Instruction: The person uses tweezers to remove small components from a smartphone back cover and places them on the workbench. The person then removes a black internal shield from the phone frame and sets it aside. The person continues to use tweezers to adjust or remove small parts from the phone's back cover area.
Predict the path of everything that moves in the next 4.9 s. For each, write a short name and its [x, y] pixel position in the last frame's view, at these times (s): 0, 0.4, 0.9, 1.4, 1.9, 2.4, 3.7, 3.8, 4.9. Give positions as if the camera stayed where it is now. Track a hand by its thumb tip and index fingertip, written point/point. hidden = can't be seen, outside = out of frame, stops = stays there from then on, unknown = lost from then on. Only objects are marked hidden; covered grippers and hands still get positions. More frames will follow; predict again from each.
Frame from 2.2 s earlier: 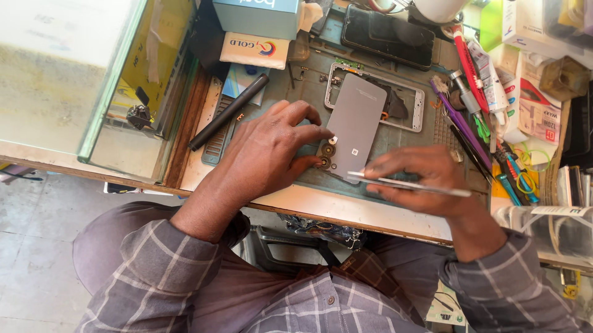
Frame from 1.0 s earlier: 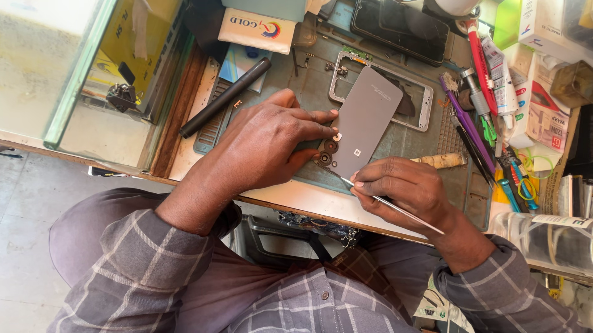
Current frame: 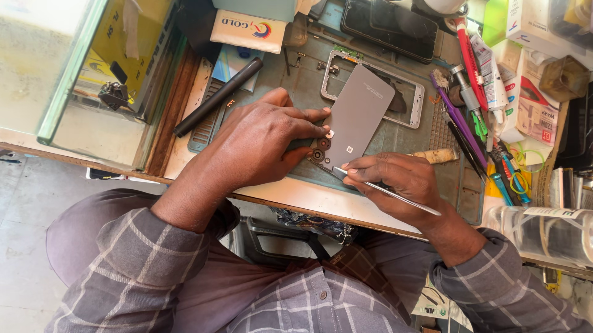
metal tweezers: [385, 191] [386, 187] [387, 196] [382, 194] [382, 189] [385, 188] [386, 186] [385, 186] [372, 202]
right hand: [350, 185]/[354, 177] [349, 176]/[356, 168] [348, 186]/[359, 184] [344, 185]/[355, 185] [345, 182]/[348, 177] [345, 187]/[353, 179] [346, 186]/[355, 178] [346, 186]/[355, 178] [343, 187]/[339, 183]

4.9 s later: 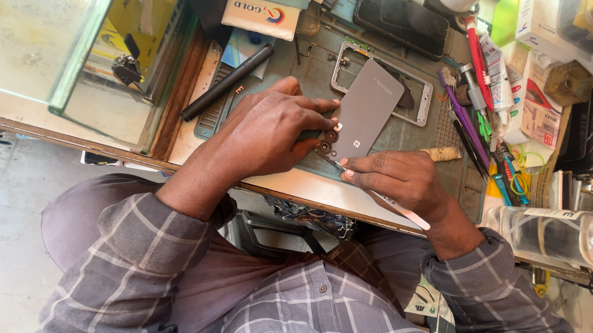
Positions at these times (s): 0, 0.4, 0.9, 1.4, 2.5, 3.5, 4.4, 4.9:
metal tweezers: [380, 197] [389, 188] [392, 178] [383, 193] [403, 181] [398, 198] [418, 152] [411, 160]
left hand: [318, 145]/[331, 131] [318, 146]/[331, 130] [318, 145]/[331, 127] [316, 146]/[330, 129] [315, 141]/[333, 123] [337, 191]/[319, 181] [316, 252]/[327, 243] [328, 234]/[330, 223]
right hand: [350, 180]/[347, 176] [347, 177]/[357, 173] [349, 179]/[359, 171] [351, 179]/[345, 176] [359, 164]/[370, 157] [365, 206]/[367, 191] [393, 153]/[394, 137] [377, 156]/[383, 143]

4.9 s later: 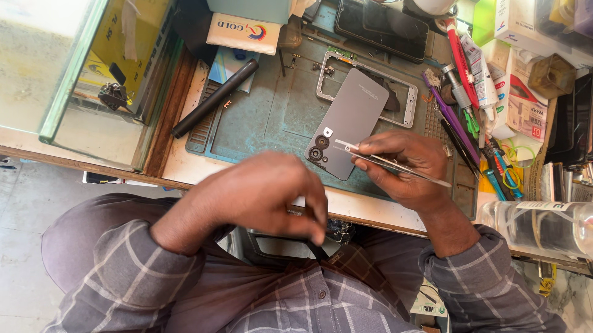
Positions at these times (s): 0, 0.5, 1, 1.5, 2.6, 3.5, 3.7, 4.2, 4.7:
metal tweezers: [393, 164] [382, 179] [377, 187] [366, 195] [373, 191] [373, 181] [372, 182] [378, 185] [375, 188]
left hand: [314, 242]/[317, 231] [298, 149]/[299, 136] [299, 149]/[302, 143] [302, 156]/[301, 145] [316, 165]/[314, 157] [301, 241]/[318, 241] [298, 245]/[319, 253] [293, 147]/[293, 138] [298, 154]/[302, 143]
right hand: [361, 162]/[365, 149] [349, 181]/[352, 173] [342, 181]/[354, 179] [336, 182]/[335, 176] [337, 182]/[341, 176] [336, 180]/[339, 168] [334, 180]/[339, 168] [337, 183]/[345, 177] [336, 185]/[345, 180]

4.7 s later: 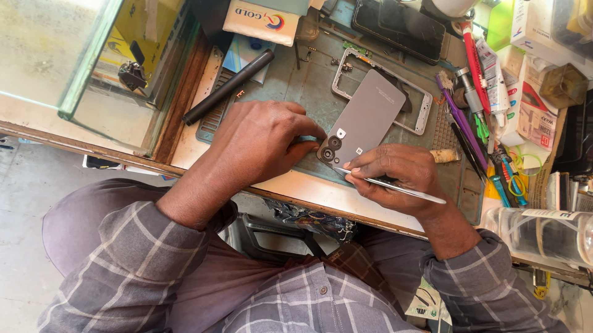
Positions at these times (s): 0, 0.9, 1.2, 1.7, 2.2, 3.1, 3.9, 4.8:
metal tweezers: [389, 186] [374, 195] [393, 179] [385, 186] [382, 188] [370, 198] [378, 195] [379, 195]
left hand: [314, 146]/[318, 136] [313, 150]/[317, 142] [316, 151]/[316, 143] [316, 150]/[316, 142] [316, 151]/[314, 142] [314, 149]/[316, 141] [326, 168]/[328, 155] [314, 152]/[317, 142]
right hand: [349, 181]/[359, 176] [342, 184]/[344, 179] [345, 177]/[356, 167] [341, 178]/[354, 174] [341, 184]/[349, 173] [342, 185]/[334, 175] [338, 184]/[344, 173] [335, 186]/[348, 177]

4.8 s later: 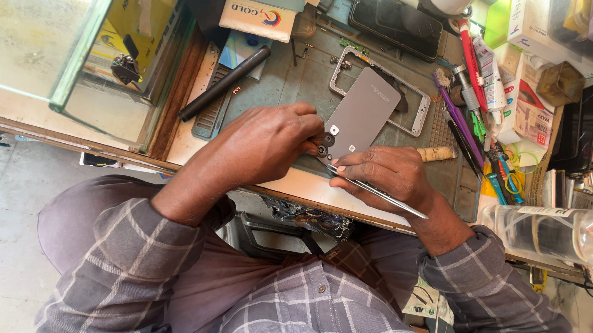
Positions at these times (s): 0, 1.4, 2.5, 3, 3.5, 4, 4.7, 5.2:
metal tweezers: [376, 192] [419, 167] [474, 153] [429, 118] [478, 126] [477, 130] [429, 146] [427, 145]
gray smartphone back cover: [357, 121] [357, 121] [357, 121] [357, 121] [393, 115] [381, 123] [340, 151] [337, 151]
left hand: [311, 149]/[314, 139] [310, 214]/[309, 196] [322, 263]/[331, 255] [351, 172]/[330, 125] [348, 157]/[345, 106] [319, 105]/[319, 72] [304, 102]/[317, 67] [309, 155]/[316, 71]
right hand: [332, 183]/[345, 174] [377, 160]/[388, 146] [448, 134]/[449, 120] [381, 118]/[415, 88] [442, 104]/[470, 95] [445, 123]/[465, 111] [387, 144]/[405, 137] [423, 137]/[394, 102]

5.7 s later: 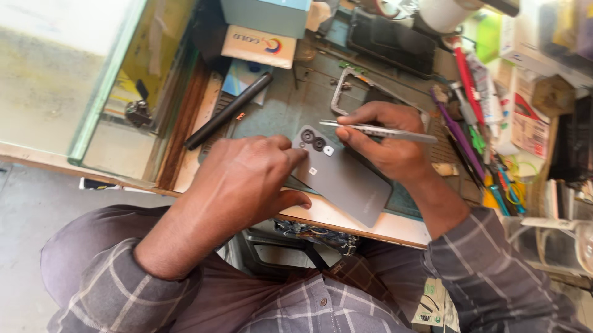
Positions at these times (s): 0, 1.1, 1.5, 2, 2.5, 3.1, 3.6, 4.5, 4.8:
metal tweezers: [379, 131] [369, 141] [369, 140] [364, 141] [363, 141] [360, 141] [359, 144] [379, 138] [394, 154]
left hand: [304, 207]/[304, 159] [303, 196]/[303, 159] [302, 196]/[303, 160] [302, 196]/[301, 161] [303, 196]/[299, 162] [303, 196]/[301, 158] [303, 196]/[299, 160] [302, 192]/[300, 160] [307, 186]/[296, 160]
right hand: [341, 133]/[343, 122] [331, 138]/[335, 133] [330, 138]/[335, 132] [326, 138]/[329, 131] [323, 137]/[327, 131] [321, 139]/[324, 132] [320, 141]/[325, 133] [339, 136]/[343, 130] [349, 157]/[356, 148]

